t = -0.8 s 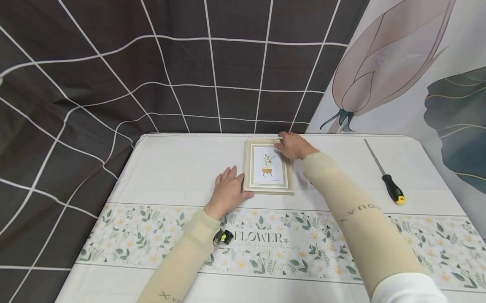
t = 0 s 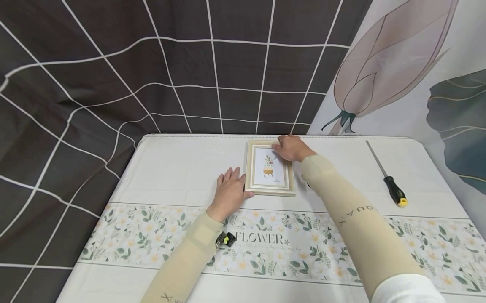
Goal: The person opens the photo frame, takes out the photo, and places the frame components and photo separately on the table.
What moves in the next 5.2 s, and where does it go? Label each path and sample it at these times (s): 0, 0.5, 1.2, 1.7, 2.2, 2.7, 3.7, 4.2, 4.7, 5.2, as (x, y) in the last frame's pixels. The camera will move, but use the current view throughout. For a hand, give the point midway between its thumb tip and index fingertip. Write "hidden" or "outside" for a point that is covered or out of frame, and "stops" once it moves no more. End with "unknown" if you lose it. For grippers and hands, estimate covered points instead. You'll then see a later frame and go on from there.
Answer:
cream photo frame: (270, 167) (269, 166) (266, 160) (267, 157) (267, 154) (266, 154) (266, 154) (265, 150) (267, 147) (269, 148)
left hand: (252, 185) (251, 182) (249, 171) (249, 166) (252, 163) (250, 161) (249, 159) (246, 160) (247, 164) (251, 166)
right hand: (280, 141) (279, 138) (281, 128) (280, 125) (279, 127) (280, 126) (278, 124) (281, 116) (282, 117) (287, 120)

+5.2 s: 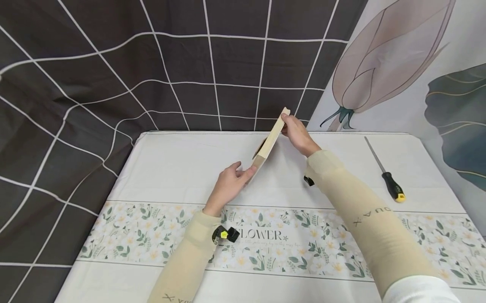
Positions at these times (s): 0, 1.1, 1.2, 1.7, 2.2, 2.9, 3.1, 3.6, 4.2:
cream photo frame: (267, 145) (270, 147) (271, 147) (272, 150) (271, 155) (274, 158) stops
left hand: (249, 163) (251, 168) (251, 169) (250, 170) (250, 172) (255, 174) stops
right hand: (285, 117) (294, 116) (295, 116) (295, 121) (293, 129) (296, 136) (297, 136) (296, 139) (296, 140)

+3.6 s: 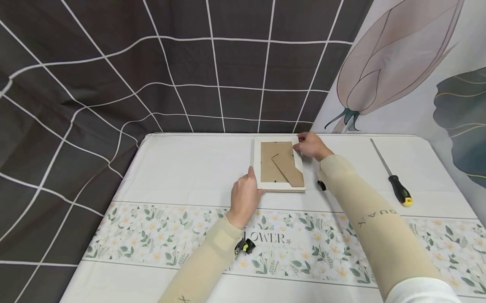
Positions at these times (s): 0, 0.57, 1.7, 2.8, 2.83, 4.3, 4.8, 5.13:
left hand: (260, 178) (260, 179) (258, 164) (263, 163) (263, 163) unknown
right hand: (300, 141) (300, 142) (314, 141) (400, 173) (401, 174) unknown

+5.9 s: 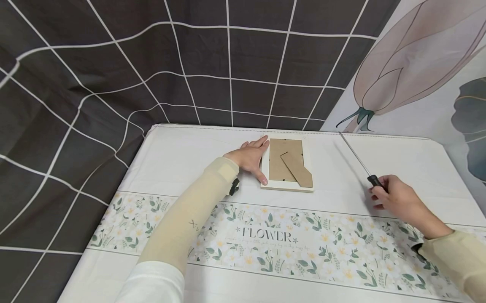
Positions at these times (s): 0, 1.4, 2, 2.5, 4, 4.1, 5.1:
black and yellow screwdriver: (371, 177) (335, 172) (327, 171) (316, 171) (309, 172) stops
right hand: (381, 186) (341, 183) (331, 182) (321, 177) (314, 181) (313, 181) (310, 183)

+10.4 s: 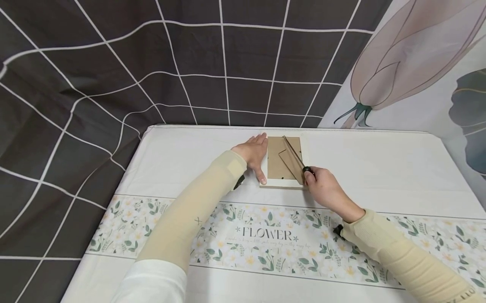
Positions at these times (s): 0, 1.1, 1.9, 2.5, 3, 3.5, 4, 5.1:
black and yellow screwdriver: (305, 167) (305, 167) (304, 167) (305, 168) (305, 169) (314, 173) (308, 181) (304, 182)
right hand: (311, 177) (310, 176) (309, 177) (310, 177) (308, 181) (317, 187) (312, 191) (307, 195)

